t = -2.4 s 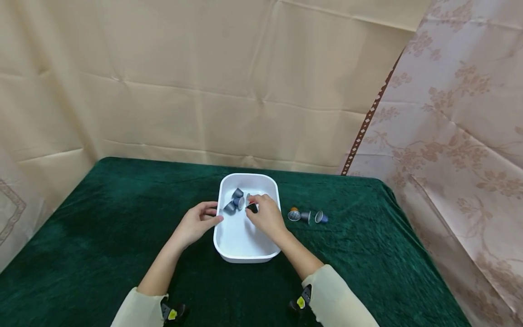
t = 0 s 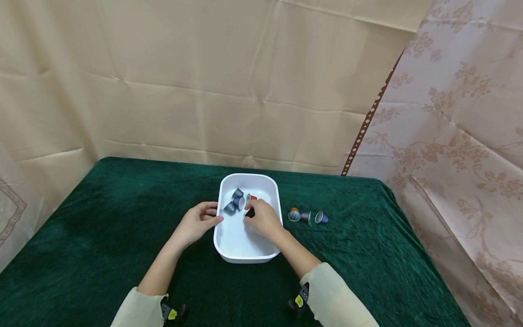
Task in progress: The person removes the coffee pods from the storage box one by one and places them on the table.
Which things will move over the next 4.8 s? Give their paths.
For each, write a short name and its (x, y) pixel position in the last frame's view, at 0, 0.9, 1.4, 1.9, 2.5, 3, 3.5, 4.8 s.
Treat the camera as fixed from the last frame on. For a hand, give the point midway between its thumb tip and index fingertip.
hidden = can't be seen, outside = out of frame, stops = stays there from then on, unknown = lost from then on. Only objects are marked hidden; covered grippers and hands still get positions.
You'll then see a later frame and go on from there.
black coffee pod: (251, 213) (256, 211) (260, 210) (266, 208) (271, 208) (276, 206) (283, 206) (296, 206)
right hand: (246, 214) (250, 212) (254, 211) (260, 209) (265, 208) (269, 207) (276, 205) (290, 206)

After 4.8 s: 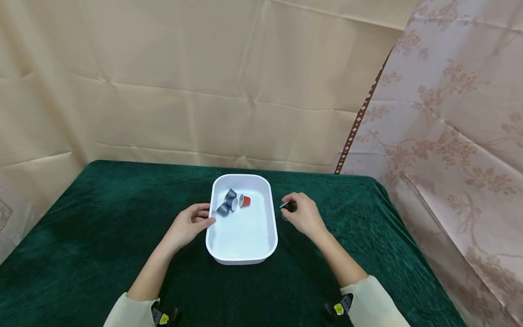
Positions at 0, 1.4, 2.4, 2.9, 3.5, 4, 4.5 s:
black coffee pod: (289, 205) (301, 206) (312, 207) (321, 208) (327, 209) (332, 211) (335, 213)
right hand: (283, 205) (294, 206) (306, 207) (315, 207) (321, 208) (325, 209) (329, 211)

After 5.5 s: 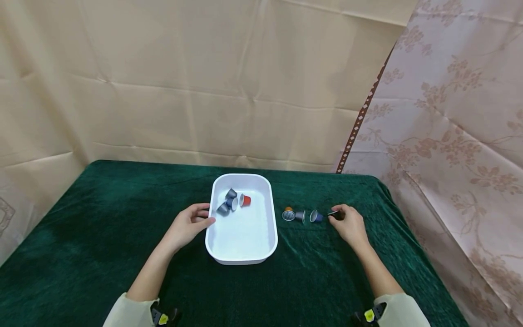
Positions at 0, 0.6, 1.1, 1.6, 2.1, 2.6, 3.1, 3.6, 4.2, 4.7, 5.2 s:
right hand: (333, 213) (331, 214) (330, 214) (328, 214) (327, 212) (327, 212) (328, 211) (330, 209) (329, 204) (322, 201) (314, 198)

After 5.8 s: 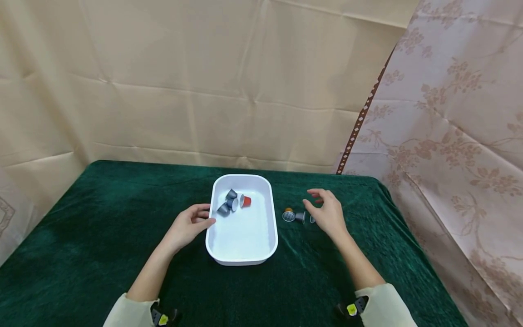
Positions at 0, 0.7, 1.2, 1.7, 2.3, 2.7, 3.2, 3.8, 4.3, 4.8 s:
right hand: (307, 196) (298, 196) (288, 195) (280, 194) (273, 195) (267, 196) (261, 197) (254, 199) (250, 200) (245, 203)

